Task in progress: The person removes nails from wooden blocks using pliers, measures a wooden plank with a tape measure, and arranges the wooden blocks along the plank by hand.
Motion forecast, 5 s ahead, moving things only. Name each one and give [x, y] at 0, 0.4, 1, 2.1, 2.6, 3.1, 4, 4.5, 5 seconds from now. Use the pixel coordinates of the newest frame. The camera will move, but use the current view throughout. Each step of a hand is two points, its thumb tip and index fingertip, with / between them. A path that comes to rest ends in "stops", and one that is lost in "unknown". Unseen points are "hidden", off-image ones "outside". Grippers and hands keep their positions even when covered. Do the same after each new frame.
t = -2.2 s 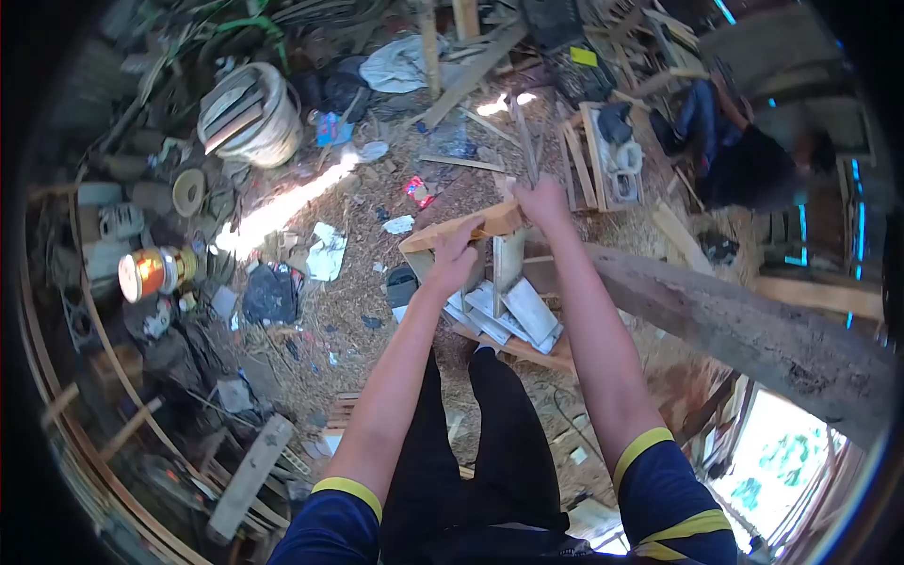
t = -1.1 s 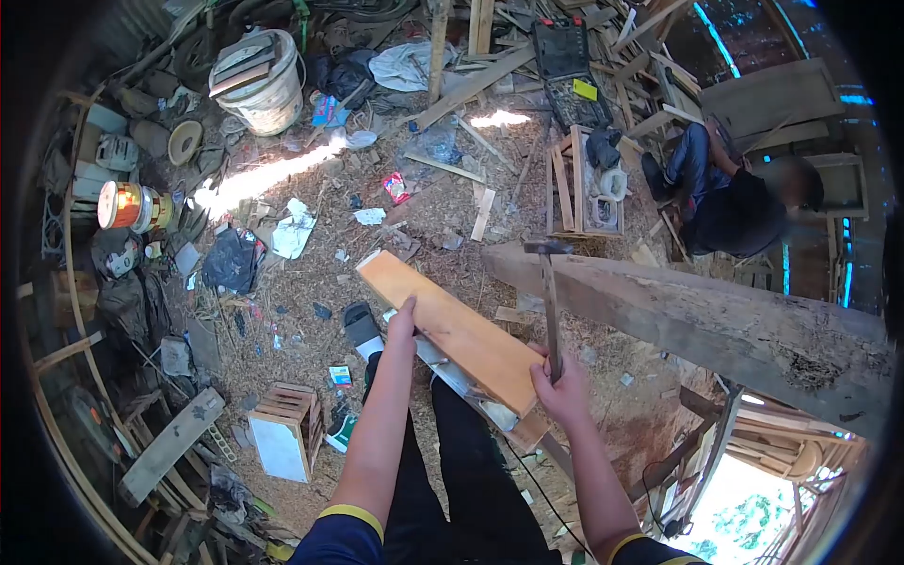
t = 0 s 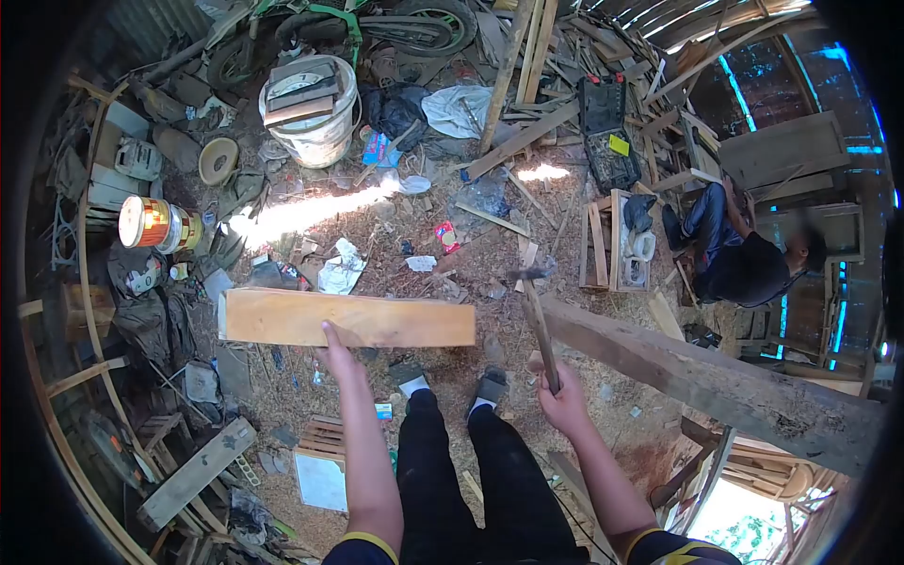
wooden shelf frame with white slats: [347, 319] [322, 311] [338, 290] [310, 249] stops
hammer with wooden handle: [538, 325] [515, 301] [572, 172] [558, 95] [542, 98] [548, 82] [545, 79] [546, 81] [547, 86]
left hand: [321, 323]/[317, 322] [282, 305]/[285, 313] [357, 268]/[336, 270] [560, 94]/[564, 104] [544, 99]/[542, 105] [550, 83]/[543, 87] [544, 82]/[533, 84] [543, 86]/[532, 87] [543, 91]/[532, 91]
right hand: [545, 385]/[538, 369] [516, 360]/[510, 347] [569, 207]/[563, 201] [598, 109]/[597, 111] [547, 87]/[547, 76] [544, 105]/[542, 105] [541, 108]/[540, 109] [547, 98]/[548, 98] [547, 100]/[548, 101]

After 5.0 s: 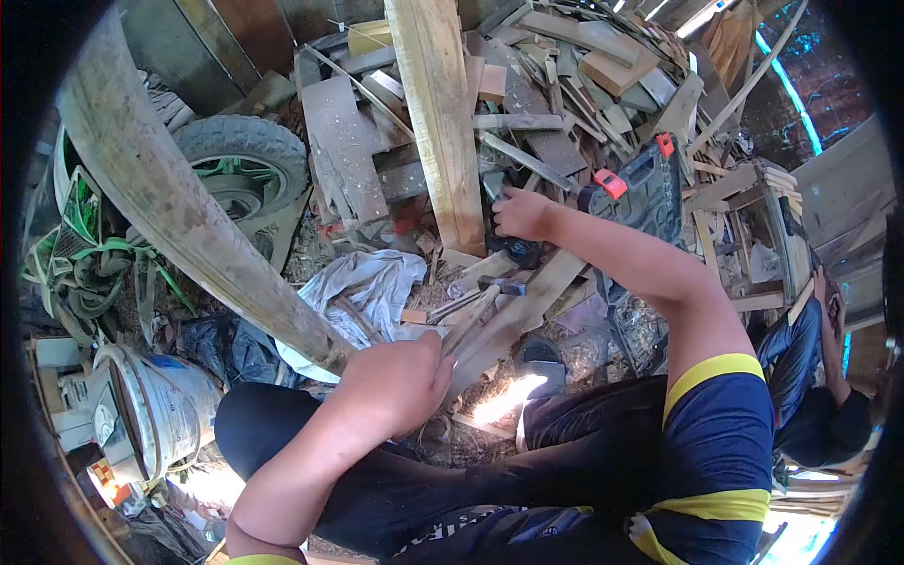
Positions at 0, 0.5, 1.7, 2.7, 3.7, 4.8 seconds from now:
hammer with wooden handle: [469, 319] [436, 292] [455, 312] [426, 228] hidden hidden
white wooden block: [493, 186] [493, 186] [487, 204] [501, 85] hidden hidden
left hand: [451, 365]/[423, 362] [426, 341]/[403, 338] [440, 360]/[417, 352] [441, 252]/[441, 265] unknown
right hand: [511, 231]/[513, 232] [508, 234]/[513, 231] [495, 230]/[503, 239] [558, 50]/[541, 60] unknown

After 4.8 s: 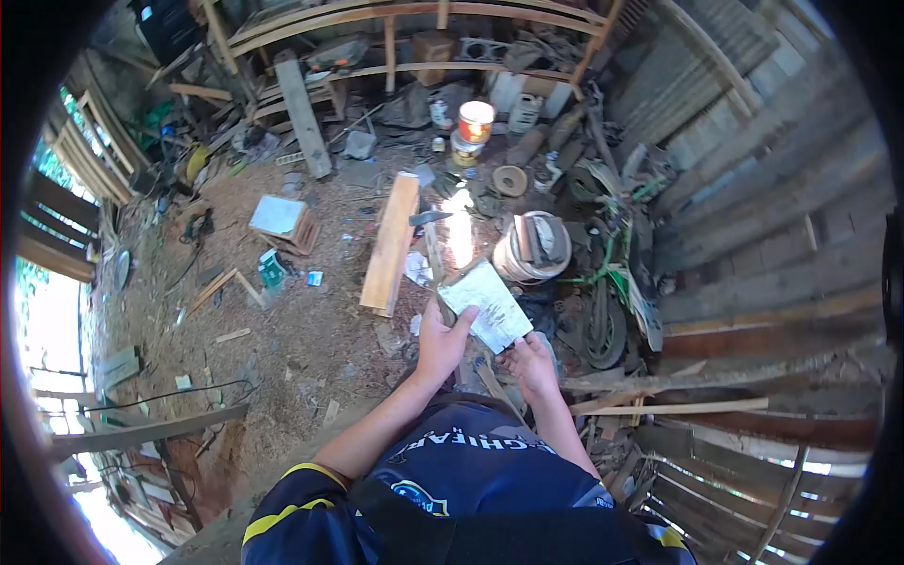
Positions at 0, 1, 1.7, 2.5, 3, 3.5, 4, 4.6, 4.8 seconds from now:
hammer with wooden handle: [435, 260] [201, 387] [174, 352] [119, 300] [100, 317] [73, 347] [72, 391] [104, 457] [108, 464]
white wooden block: [486, 305] [218, 340] [204, 319] [132, 277] [96, 290] [65, 319] [62, 366] [82, 436] [91, 453]
left hand: [474, 306]/[460, 286] [204, 360]/[203, 359] [184, 335]/[188, 331] [121, 287]/[125, 285] [100, 310]/[104, 312] [73, 344]/[77, 342] [70, 386]/[73, 385] [99, 452]/[104, 454] [104, 459]/[108, 459]
right hand: [517, 336]/[508, 327] [270, 329]/[271, 334] [252, 263]/[251, 275] [128, 265]/[138, 276] [93, 282]/[99, 291] [64, 306]/[67, 322] [57, 358]/[64, 366] [77, 428]/[82, 433] [86, 445]/[91, 452]

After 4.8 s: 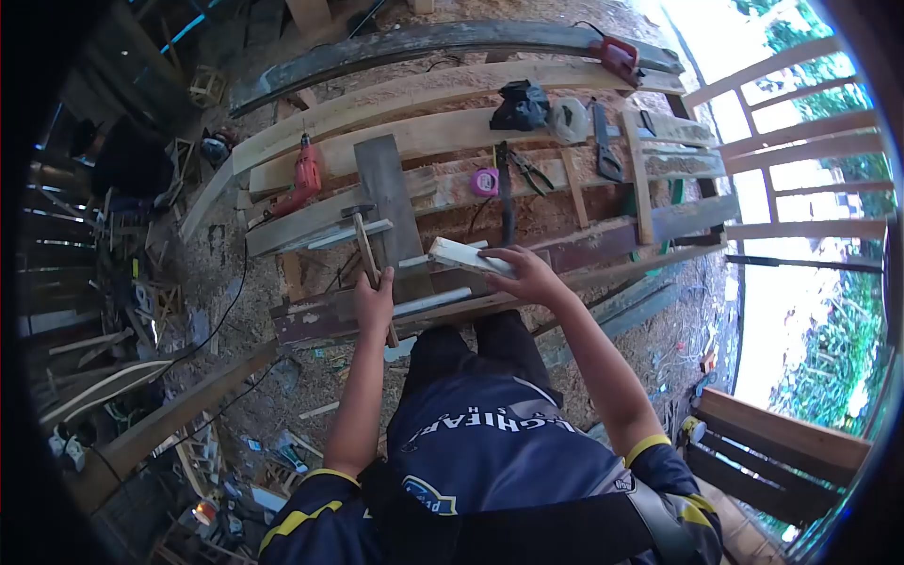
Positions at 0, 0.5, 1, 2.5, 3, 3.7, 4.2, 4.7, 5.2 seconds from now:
white wooden block: [470, 258] [433, 240] [432, 254] stops
right hand: [489, 279]/[483, 253] [452, 245]/[440, 237] [448, 249]/[441, 250] [465, 234]/[465, 243] [470, 230]/[468, 238] [463, 242]/[462, 239] [465, 240]/[461, 239] [477, 237]/[470, 234] [461, 248]/[471, 233]

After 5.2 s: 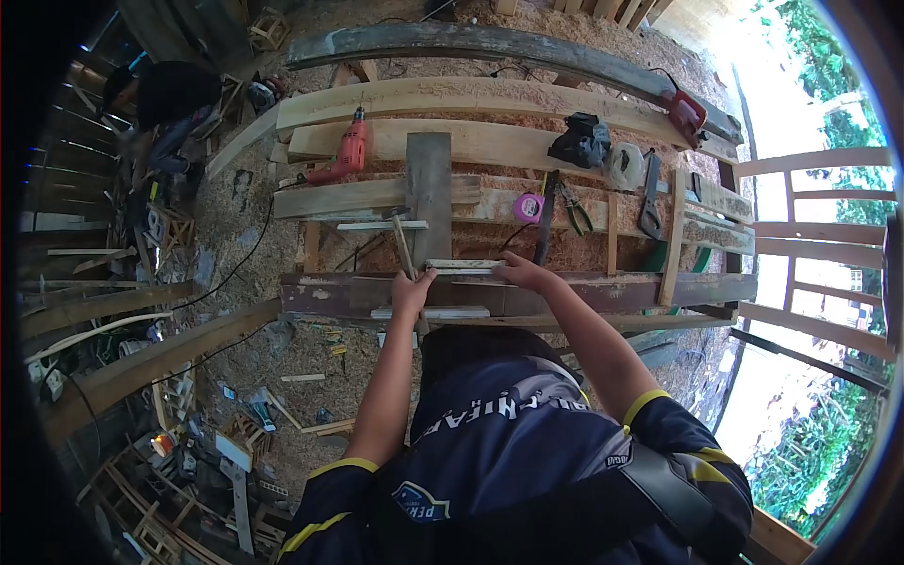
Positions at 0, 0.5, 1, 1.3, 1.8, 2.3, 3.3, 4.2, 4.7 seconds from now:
hammer with wooden handle: [405, 254] [407, 256] [407, 249] [396, 260] [492, 268] [573, 307] [618, 252] stops
white wooden block: [465, 264] [465, 265] [465, 261] [487, 262] [560, 318] [626, 368] [668, 288] [556, 267] [558, 288]
pliers with yellow-green handles: [575, 209] [575, 209] [575, 209] [575, 209] [575, 209] [575, 209] [575, 209] [571, 204] [619, 272]
left hand: [434, 269]/[420, 273] [434, 270]/[419, 277] [431, 266]/[404, 261] [417, 280]/[409, 277] [475, 296]/[475, 278] [560, 322]/[565, 304] [623, 264]/[611, 256] [548, 260]/[539, 261] [551, 287]/[543, 273]
right hand: [491, 270]/[503, 254] [492, 271]/[500, 258] [497, 268]/[498, 250] [516, 285]/[517, 276] [577, 355]/[570, 345] [624, 393]/[617, 390] [677, 313]/[669, 309] [574, 225]/[575, 213] [621, 288]/[616, 286]

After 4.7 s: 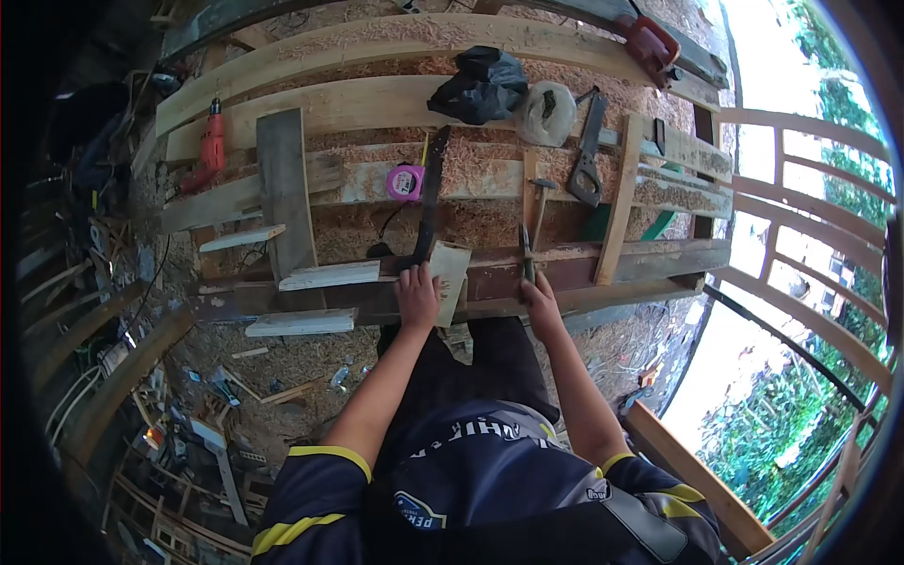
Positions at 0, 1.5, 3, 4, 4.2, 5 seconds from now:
white wooden block: [446, 281] [470, 281] [468, 276] stops
pliers with yellow-green handles: [527, 260] [488, 319] [509, 319] [493, 324] stops
left hand: [437, 279]/[425, 263] [469, 266]/[448, 243] [462, 259]/[440, 240] stops
right hand: [525, 284]/[521, 280] [484, 338]/[489, 343] [518, 328]/[506, 323] [502, 330]/[502, 344] [498, 330]/[497, 342] [497, 317]/[484, 318]

